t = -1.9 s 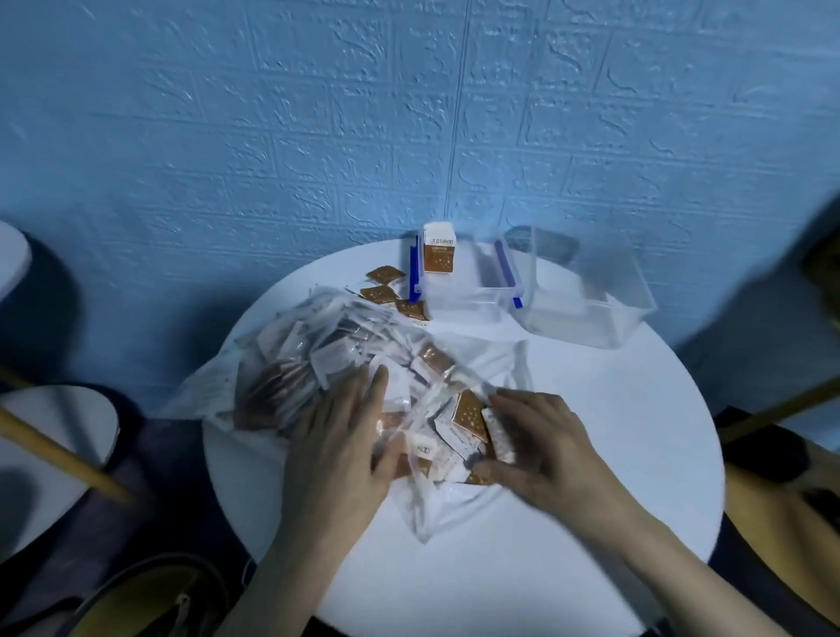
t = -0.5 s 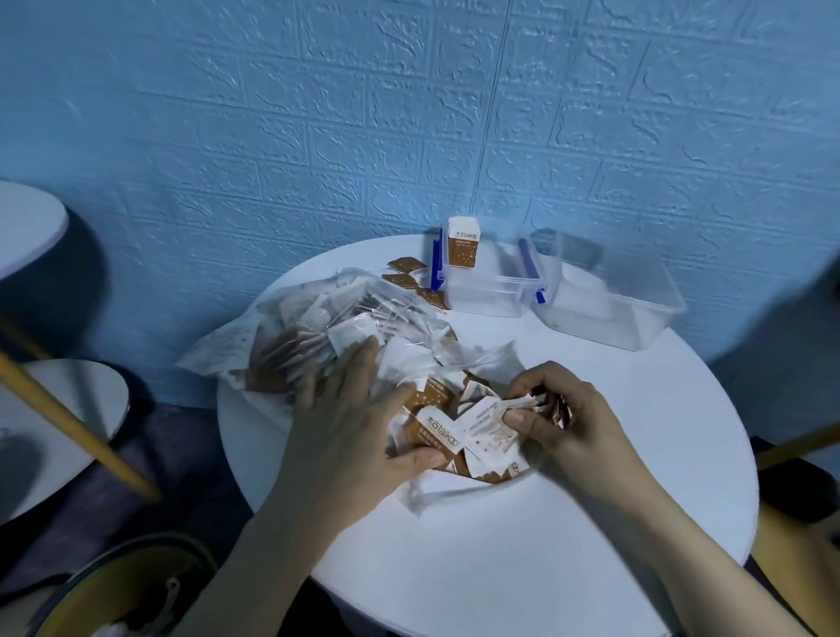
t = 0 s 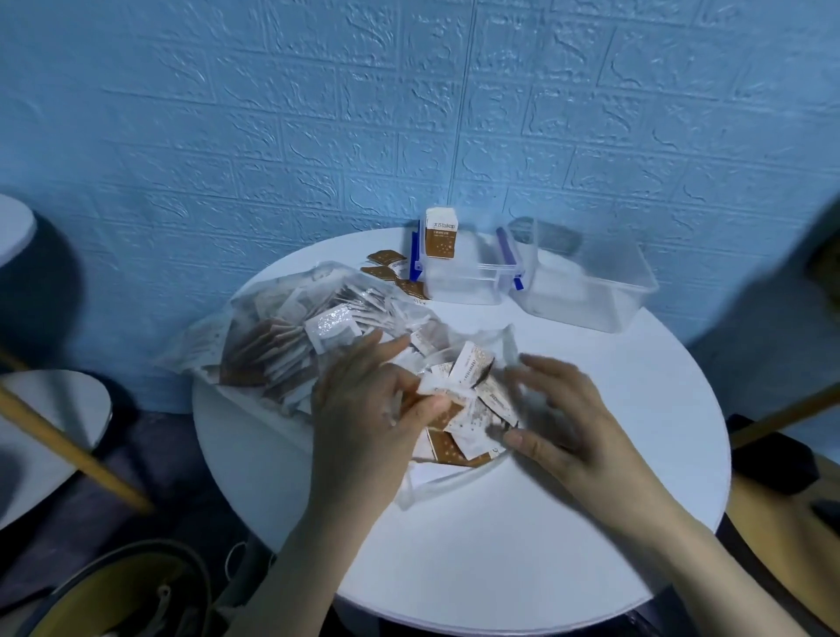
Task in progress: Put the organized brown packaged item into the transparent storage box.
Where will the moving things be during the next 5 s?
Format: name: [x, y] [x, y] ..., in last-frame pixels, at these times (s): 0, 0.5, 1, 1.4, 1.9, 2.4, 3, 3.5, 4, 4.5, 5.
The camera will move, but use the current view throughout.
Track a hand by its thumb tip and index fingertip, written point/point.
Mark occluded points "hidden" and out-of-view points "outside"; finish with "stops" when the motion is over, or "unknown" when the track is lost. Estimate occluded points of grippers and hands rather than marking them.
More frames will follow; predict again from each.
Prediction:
stack of brown and white sugar packets: [441, 401] [411, 421] [406, 412] [424, 417] [432, 425] [428, 420] [453, 443] [428, 417] [444, 436] [454, 440] [464, 460]
left hand: [445, 397]/[419, 395] [407, 421]/[394, 370] [403, 414]/[393, 381] [428, 421]/[403, 363] [433, 429]/[419, 374] [414, 423]/[407, 396] [450, 449]/[446, 405] [416, 425]/[428, 392] [425, 433]/[430, 413] [452, 464]/[454, 387] [460, 473]/[460, 399]
right hand: [506, 430]/[502, 364] [454, 468]/[447, 405] [499, 379]/[482, 389] [499, 417]/[500, 417] [472, 427]/[484, 404] [448, 456]/[475, 455] [489, 355]/[485, 370] [496, 371]/[507, 380] [485, 393]/[487, 390] [479, 453]/[476, 427] [500, 453]/[520, 465]

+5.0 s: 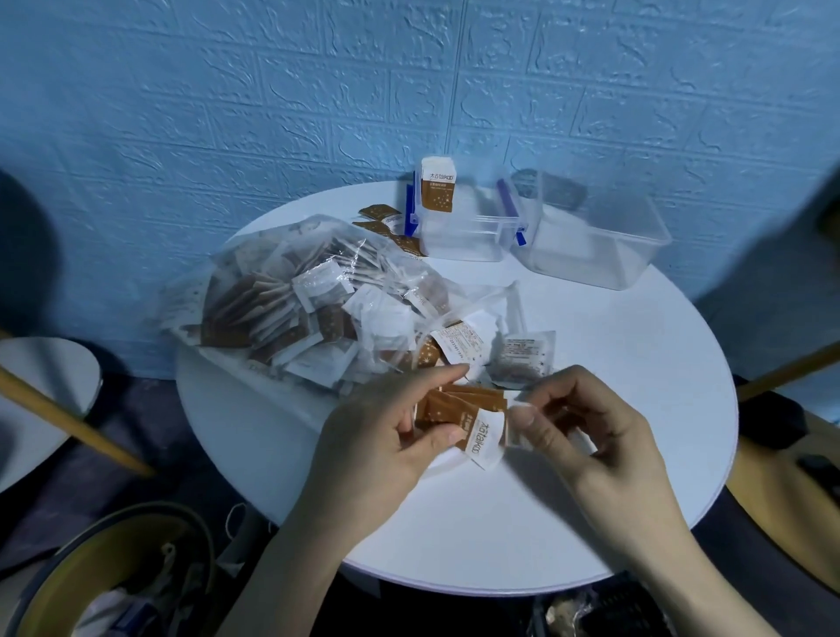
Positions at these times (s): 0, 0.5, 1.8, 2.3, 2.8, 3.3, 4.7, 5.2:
stack of brown and white sugar packets: [466, 420] [411, 380] [458, 466] [468, 457] [469, 448] stops
left hand: [461, 433]/[462, 357] [443, 398]/[422, 347] [466, 494]/[453, 447] [473, 495]/[461, 423] [473, 480]/[453, 433] [470, 481]/[446, 431] [466, 486]/[453, 434] [477, 493]/[456, 386]
right hand: [505, 412]/[526, 424] [506, 399]/[522, 403] [499, 459]/[496, 408] [510, 444]/[465, 433] [480, 410]/[462, 360] [487, 401]/[486, 404] [533, 327]/[530, 318] [510, 399]/[500, 406]

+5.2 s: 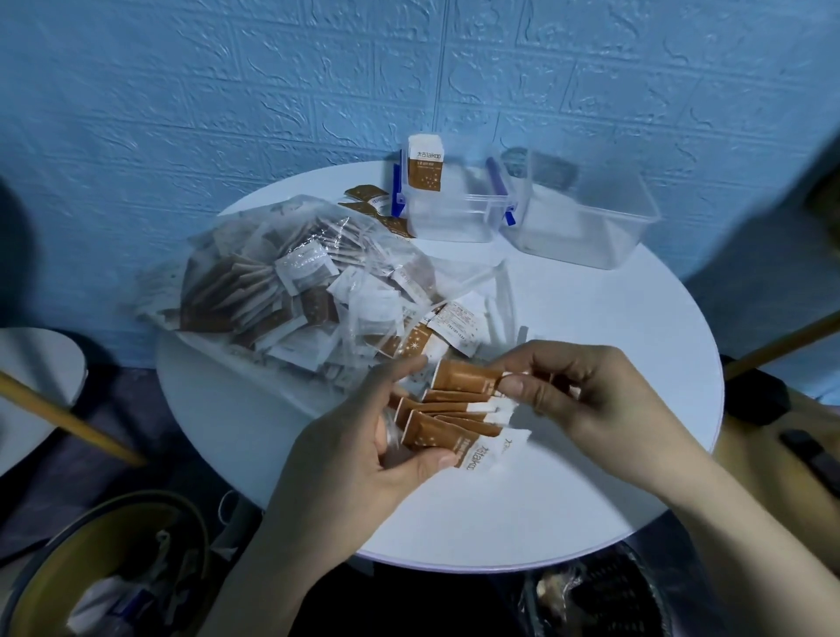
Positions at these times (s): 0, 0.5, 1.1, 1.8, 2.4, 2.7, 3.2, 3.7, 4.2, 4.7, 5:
stack of brown and white sugar packets: [457, 431] [455, 427] [452, 433] [457, 429] [511, 435] [529, 441] [534, 445] [526, 421] [515, 435] [488, 424] [494, 423]
left hand: [464, 473]/[442, 367] [466, 470]/[441, 371] [462, 465]/[436, 398] [464, 473]/[441, 360] [513, 464]/[489, 415] [530, 484]/[514, 383] [538, 473]/[535, 389] [540, 465]/[522, 389] [542, 473]/[503, 402] [491, 466]/[485, 388] [510, 474]/[502, 386]
right hand: [497, 380]/[487, 387] [479, 372]/[468, 395] [495, 303]/[486, 309] [485, 381]/[464, 380] [516, 467]/[524, 418] [536, 482]/[538, 416] [534, 490]/[537, 424] [555, 462]/[548, 385] [534, 464]/[520, 381] [506, 467]/[492, 368] [517, 467]/[511, 362]

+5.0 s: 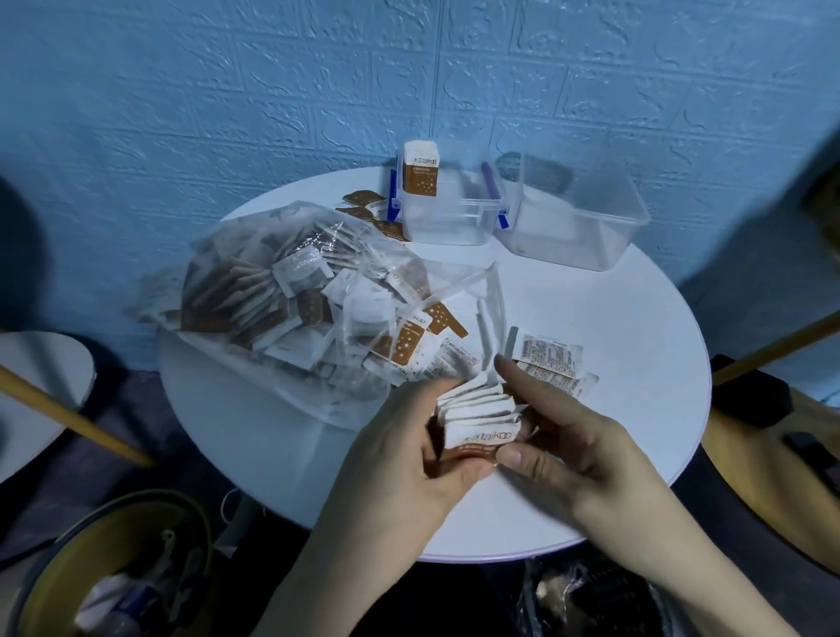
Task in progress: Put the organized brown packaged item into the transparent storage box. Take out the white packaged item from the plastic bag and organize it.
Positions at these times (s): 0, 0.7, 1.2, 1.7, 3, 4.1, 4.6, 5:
stack of brown and white sugar packets: [478, 419] [479, 432] [469, 425] [476, 272] [425, 175] stops
left hand: [494, 468]/[485, 383] [493, 477]/[490, 392] [473, 470]/[479, 386] [482, 300]/[466, 251] [422, 214]/[424, 181] [403, 206]/[414, 206] [422, 202]/[423, 185] [415, 221]/[415, 191]
right hand: [500, 460]/[493, 360] [499, 484]/[481, 393] [477, 477]/[471, 389] [470, 302]/[470, 240] [416, 209]/[433, 203] [433, 193]/[428, 198] [433, 186]/[443, 173] [445, 173]/[449, 130]

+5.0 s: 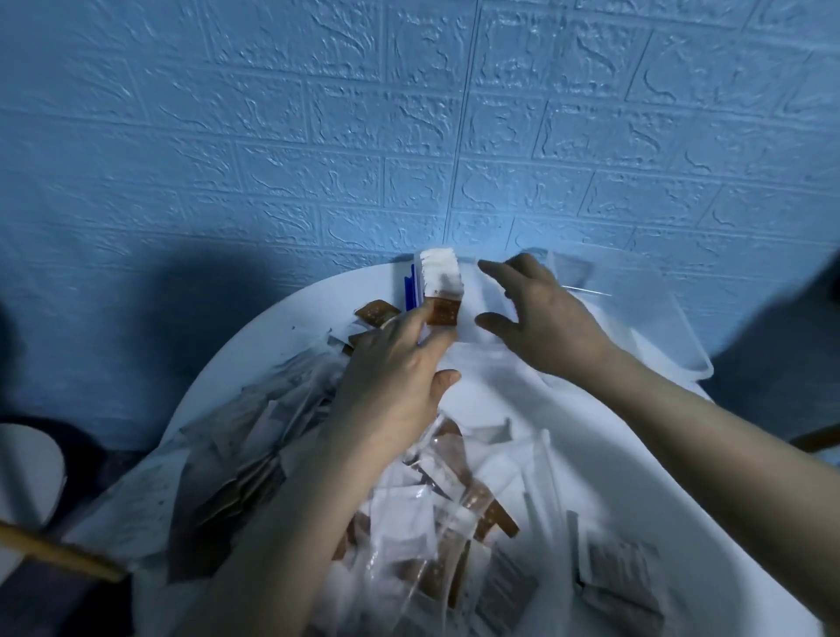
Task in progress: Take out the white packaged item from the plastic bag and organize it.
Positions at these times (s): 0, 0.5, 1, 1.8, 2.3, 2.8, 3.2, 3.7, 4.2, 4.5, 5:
stack of brown and white sugar packets: hidden hidden [445, 534] [494, 527] outside outside outside outside outside outside outside
brown and white sugar packet: [617, 562] [617, 562] [617, 562] [613, 554] [610, 549] [634, 567] outside hidden hidden hidden hidden
brown and white sugar packet: [627, 611] [627, 611] [627, 611] [627, 611] [627, 611] [627, 611] [634, 609] [641, 608] [649, 606] [682, 610] outside
left hand: [448, 379]/[446, 339] [451, 608]/[435, 557] [408, 585]/[409, 501] [478, 551]/[451, 533] [438, 633]/outside outside outside outside outside outside outside
right hand: [479, 316]/[480, 263] [499, 589]/[491, 527] [414, 570]/[431, 482] [542, 600]/[539, 560] [623, 600]/[624, 549] [677, 579]/[670, 606] outside outside [636, 624]/[627, 591] [674, 604]/[675, 613] outside

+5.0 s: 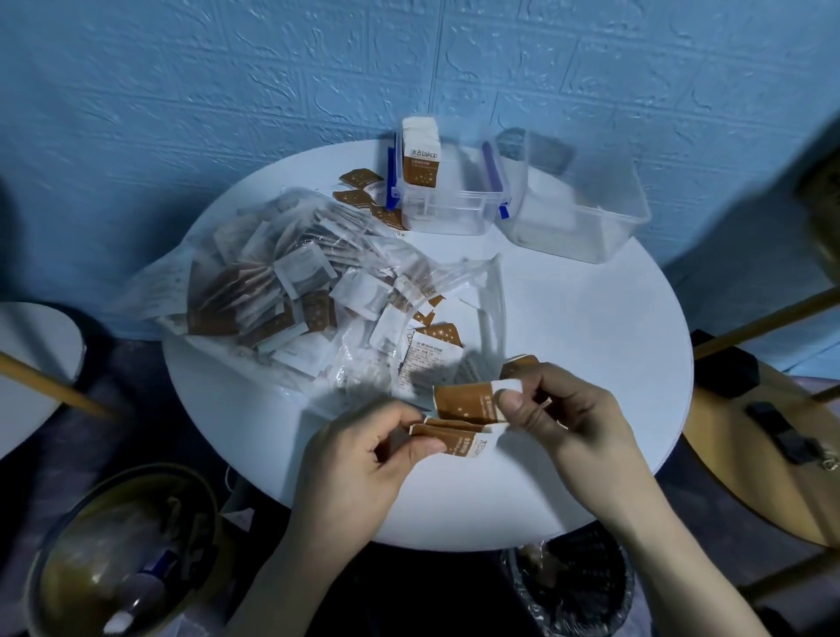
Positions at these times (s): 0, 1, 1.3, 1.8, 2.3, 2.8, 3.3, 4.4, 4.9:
stack of brown and white sugar packets: [453, 439] [458, 432] [461, 442] [455, 458] [450, 445] [445, 450] [451, 453] [460, 456] [450, 465]
brown and white sugar packet: [520, 365] [529, 380] [537, 382] [471, 420] hidden hidden hidden hidden hidden
left hand: [448, 445]/[425, 415] [450, 454]/[434, 400] [448, 450]/[425, 420] [445, 456]/[422, 447] [428, 455]/[407, 437] [431, 460]/[410, 426] [430, 459]/[415, 433] [464, 494]/[456, 425] [469, 494]/[451, 436]
right hand: [499, 394]/[516, 416] [510, 411]/[522, 353] [546, 400]/[546, 370] [507, 420]/[500, 409] [445, 381]/[445, 342] [471, 369]/[462, 353] [510, 366]/[495, 358] [468, 490]/[475, 422] [505, 396]/[478, 362]

